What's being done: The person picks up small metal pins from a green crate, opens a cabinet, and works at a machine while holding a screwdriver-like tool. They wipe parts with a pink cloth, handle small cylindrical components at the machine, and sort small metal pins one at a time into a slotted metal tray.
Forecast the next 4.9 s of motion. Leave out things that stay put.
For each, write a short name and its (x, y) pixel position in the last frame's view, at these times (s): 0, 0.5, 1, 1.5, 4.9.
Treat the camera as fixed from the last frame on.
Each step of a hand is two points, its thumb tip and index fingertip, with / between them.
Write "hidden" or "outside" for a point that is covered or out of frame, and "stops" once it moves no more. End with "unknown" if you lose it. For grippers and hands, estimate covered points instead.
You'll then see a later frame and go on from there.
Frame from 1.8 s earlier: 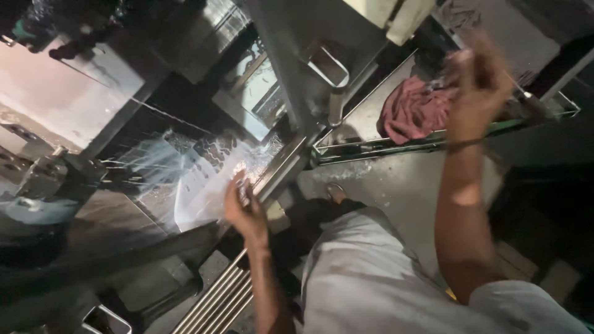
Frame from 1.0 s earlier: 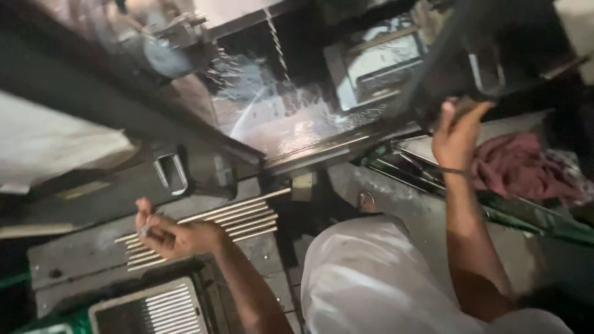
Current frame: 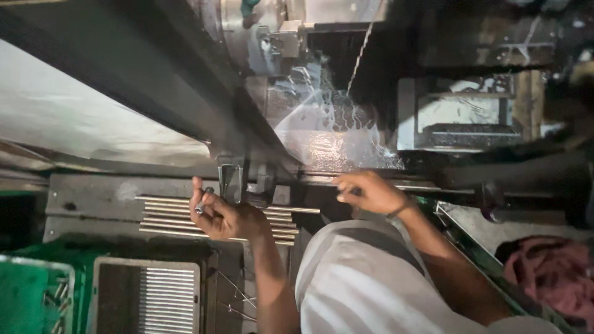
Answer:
dark sliding machine door with white-covered window: (144, 116) (141, 132) (141, 132) (141, 132) (161, 121)
right hand: (342, 197)/(338, 185) (316, 52)/(316, 37) (312, 17)/(308, 11) (311, 18)/(309, 26) (328, 44)/(326, 36)

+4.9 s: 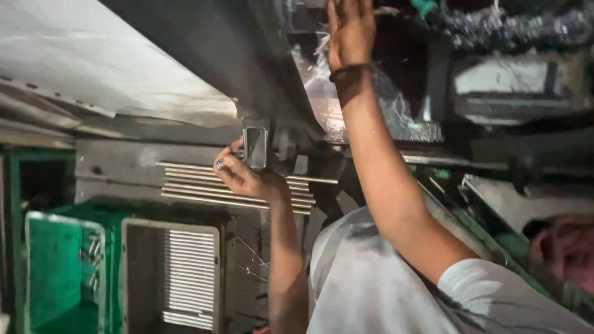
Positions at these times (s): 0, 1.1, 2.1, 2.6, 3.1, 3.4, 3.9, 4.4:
small hollow metal pin: (222, 164) (400, 138) hidden hidden hidden hidden hidden hidden
dark sliding machine door with white-covered window: (181, 79) (406, 67) hidden hidden hidden hidden hidden hidden
left hand: (225, 158)/(231, 150) (412, 140)/(418, 136) (488, 158)/(466, 120) outside outside unknown
right hand: outside (508, 191)/(511, 189) (548, 252)/(579, 244) unknown

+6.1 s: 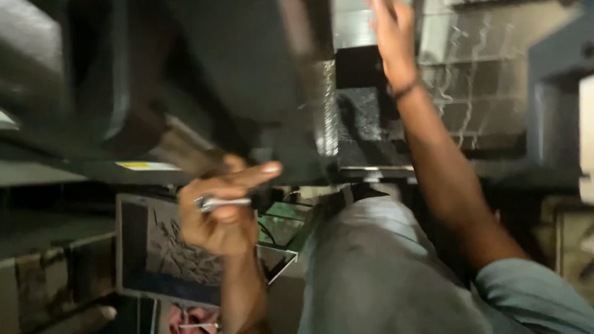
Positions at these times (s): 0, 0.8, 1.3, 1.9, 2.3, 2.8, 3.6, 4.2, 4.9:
small hollow metal pin: (223, 202) outside outside outside outside outside outside outside outside
grey sliding machine door with window and warning label: (158, 102) (379, 204) (303, 165) hidden hidden hidden hidden hidden hidden
screwdriver-like tool with dark handle: hidden hidden hidden hidden (223, 303) outside outside outside hidden
pink cloth: (193, 319) (193, 319) (193, 319) (193, 319) (193, 319) (193, 319) (193, 319) (193, 319) (198, 289)
left hand: (224, 211)/(232, 188) outside (440, 167)/(438, 165) outside outside outside outside outside outside
right hand: (384, 2)/(373, 9) outside (415, 271)/(411, 254) (285, 307)/(274, 282) (239, 318)/(228, 303) outside outside outside/(203, 329) (187, 316)/(190, 307)

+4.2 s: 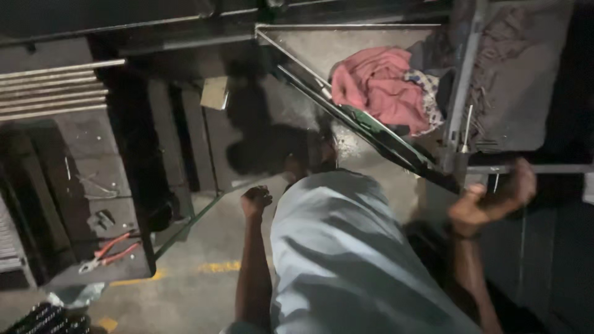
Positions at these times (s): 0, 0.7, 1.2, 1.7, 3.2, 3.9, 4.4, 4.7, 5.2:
small hollow metal pin: (284, 203) (259, 251) (200, 270) (122, 276) (141, 259) (133, 252) (123, 266) (113, 272) (124, 271)
pink cloth: (379, 89) (381, 72) hidden hidden hidden hidden hidden hidden hidden
small slotted metal gauge block: (100, 221) (100, 221) (100, 221) hidden (100, 211) (98, 280) (93, 287) (75, 297) (84, 307)
left hand: (267, 179)/(269, 179) (237, 249)/(247, 238) (188, 261)/(192, 260) (136, 258)/(130, 254) (136, 267)/(137, 255) (133, 256)/(134, 246) (123, 270)/(124, 259) (111, 283)/(113, 269) (124, 277)/(125, 267)
right hand: (461, 176)/(505, 162) (363, 65)/(372, 66) (241, 103)/(242, 95) (105, 285)/(92, 297) (115, 206)/(107, 196) (117, 258)/(108, 261) (106, 261)/(108, 259) (89, 269)/(86, 266) (102, 278)/(100, 280)

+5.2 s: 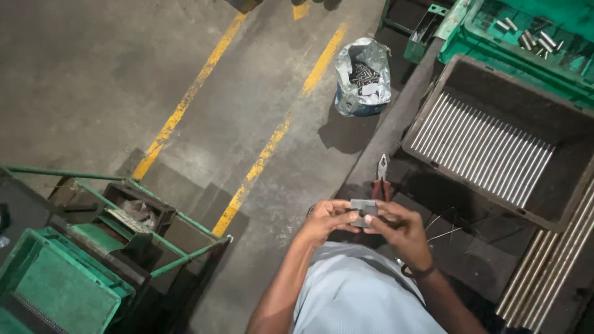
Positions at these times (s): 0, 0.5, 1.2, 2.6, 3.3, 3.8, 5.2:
small hollow metal pin: (357, 212) (354, 210) (353, 213) (349, 240) (351, 251) (361, 234) hidden
small slotted metal gauge block: (363, 212) (362, 209) (356, 213) (358, 237) (358, 248) (376, 236) hidden
left hand: (354, 215)/(359, 210) (347, 211)/(350, 204) (344, 214)/(347, 212) (346, 238)/(351, 229) (347, 251)/(348, 247) (364, 239)/(363, 233) (415, 194)/(413, 196)
right hand: (371, 220)/(368, 205) (367, 218)/(365, 203) (361, 218)/(357, 205) (368, 235)/(358, 225) (365, 243)/(354, 236) (384, 238)/(380, 226) (410, 208)/(411, 188)

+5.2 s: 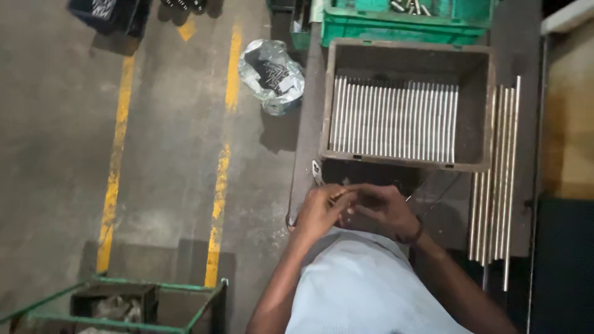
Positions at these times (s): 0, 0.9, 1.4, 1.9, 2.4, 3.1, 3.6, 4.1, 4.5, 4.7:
left hand: (349, 195)/(350, 196) (273, 247)/(274, 251) (287, 256)/(281, 259) (284, 259)/(276, 262) (285, 257)/(279, 261) (291, 259)/(282, 258) (287, 257)/(282, 259) (288, 245)/(281, 247) stops
right hand: (352, 209)/(346, 188) (341, 111)/(346, 103) (340, 113)/(343, 105) (343, 116)/(347, 104) (343, 118)/(347, 106) (348, 132)/(348, 104) (346, 130)/(345, 105) (344, 128)/(345, 102) stops

